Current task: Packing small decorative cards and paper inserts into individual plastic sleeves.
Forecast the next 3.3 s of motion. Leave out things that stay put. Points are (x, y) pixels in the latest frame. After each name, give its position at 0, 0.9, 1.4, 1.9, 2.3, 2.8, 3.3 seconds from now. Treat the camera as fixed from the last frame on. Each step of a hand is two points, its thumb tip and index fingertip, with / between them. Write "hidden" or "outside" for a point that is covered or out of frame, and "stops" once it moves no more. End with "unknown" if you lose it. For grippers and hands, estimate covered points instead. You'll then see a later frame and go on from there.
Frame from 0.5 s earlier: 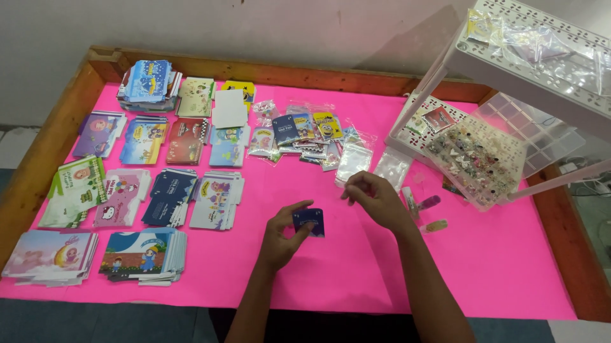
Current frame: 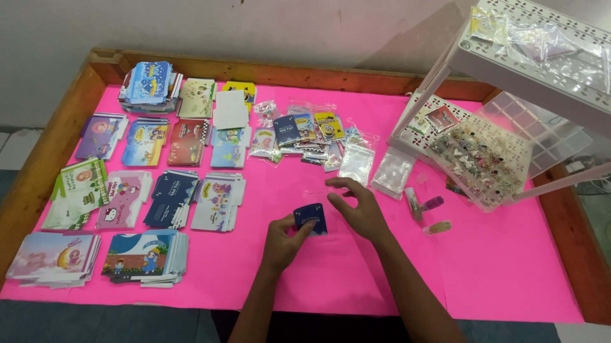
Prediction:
dark blue greeting card: (310, 219) (310, 232) (311, 240) (321, 194) (311, 194) (313, 200) (312, 207)
clear plastic sleeve: (320, 205) (305, 211) (296, 210) (308, 234) stops
left hand: (314, 227)/(316, 231) (294, 213)/(282, 190) (297, 213)/(302, 211) (306, 219)/(308, 218) (310, 222)/(312, 221) (312, 222)/(314, 226) (309, 222)/(310, 222)
right hand: (325, 197)/(323, 187) (321, 229)/(319, 228) (322, 236)/(320, 235) (331, 195)/(329, 202) (323, 195)/(320, 198) (323, 200)/(323, 200) (324, 205)/(324, 203)

